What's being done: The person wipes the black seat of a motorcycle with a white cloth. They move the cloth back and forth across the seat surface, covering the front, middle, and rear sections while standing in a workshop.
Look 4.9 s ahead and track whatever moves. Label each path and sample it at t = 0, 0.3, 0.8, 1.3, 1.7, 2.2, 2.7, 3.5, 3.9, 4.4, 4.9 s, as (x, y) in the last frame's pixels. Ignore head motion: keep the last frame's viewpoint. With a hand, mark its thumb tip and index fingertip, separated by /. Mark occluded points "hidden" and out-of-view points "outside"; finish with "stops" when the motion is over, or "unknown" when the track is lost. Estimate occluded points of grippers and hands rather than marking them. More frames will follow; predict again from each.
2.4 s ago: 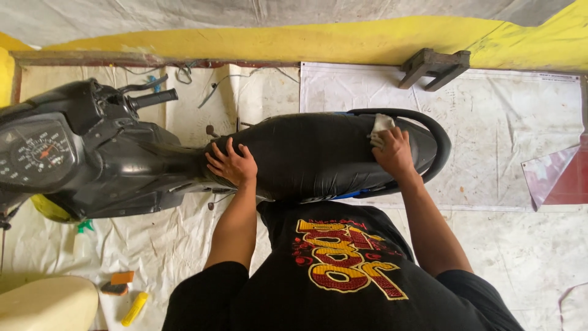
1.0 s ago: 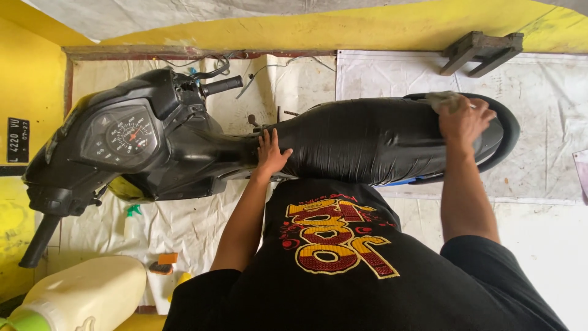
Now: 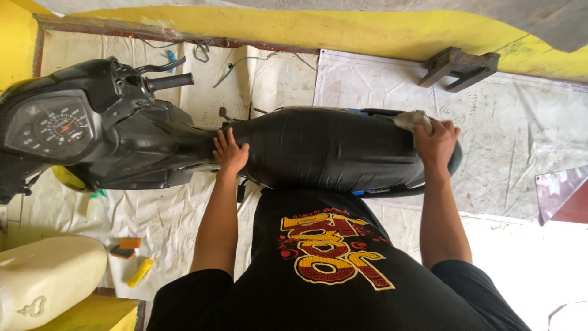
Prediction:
white cleaning cloth: (413, 120) (411, 128) (405, 122) (289, 143) (368, 125) (299, 142) (414, 117) (348, 94) (290, 128) (298, 106) (250, 157)
right hand: (418, 129)/(427, 127) (412, 142)/(425, 132) (399, 134)/(412, 128) (283, 168)/(289, 152) (370, 137)/(378, 127) (302, 163)/(301, 147) (415, 127)/(420, 117) (343, 97)/(343, 97) (293, 151)/(291, 137) (302, 114)/(301, 101) (255, 174)/(251, 164)

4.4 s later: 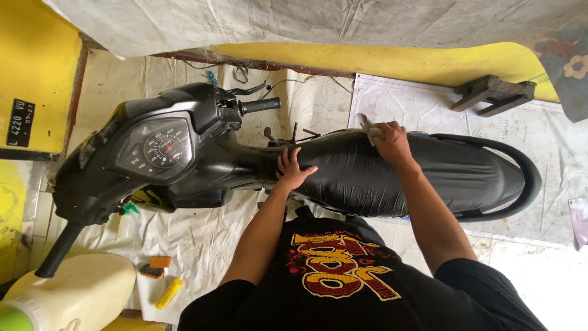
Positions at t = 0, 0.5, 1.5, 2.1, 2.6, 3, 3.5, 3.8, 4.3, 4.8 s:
white cleaning cloth: (371, 130) (324, 177) (377, 166) (418, 170) (433, 125) (370, 195) (384, 147) (360, 181) (363, 190) (459, 120)
left hand: (316, 168)/(299, 147) (311, 169)/(300, 149) (314, 163)/(295, 150) (315, 162)/(298, 150) (301, 150)/(281, 155) (301, 151)/(281, 158) (301, 153)/(280, 157) (300, 152)/(280, 155) (301, 153)/(280, 155) (327, 157)/(310, 146)
right hand: (375, 137)/(374, 125) (328, 194)/(325, 183) (391, 166)/(386, 158) (411, 192)/(407, 182) (433, 138)/(431, 124) (383, 208)/(374, 203) (383, 164)/(376, 156) (371, 182)/(366, 175) (379, 205)/(374, 200) (448, 136)/(446, 126)

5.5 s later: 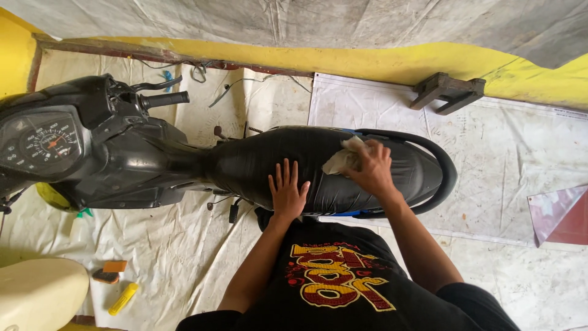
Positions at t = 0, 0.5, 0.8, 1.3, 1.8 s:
white cleaning cloth: (345, 158) (352, 174) (328, 181) (337, 145) (316, 169)
left hand: (307, 182)/(293, 162) (249, 155)/(230, 146) (220, 154)/(199, 174) (212, 153)/(200, 168) (212, 153)/(202, 168)
right hand: (342, 170)/(351, 143) (352, 183)/(349, 163) (332, 188)/(324, 178) (340, 154)/(342, 137) (323, 175)/(318, 161)

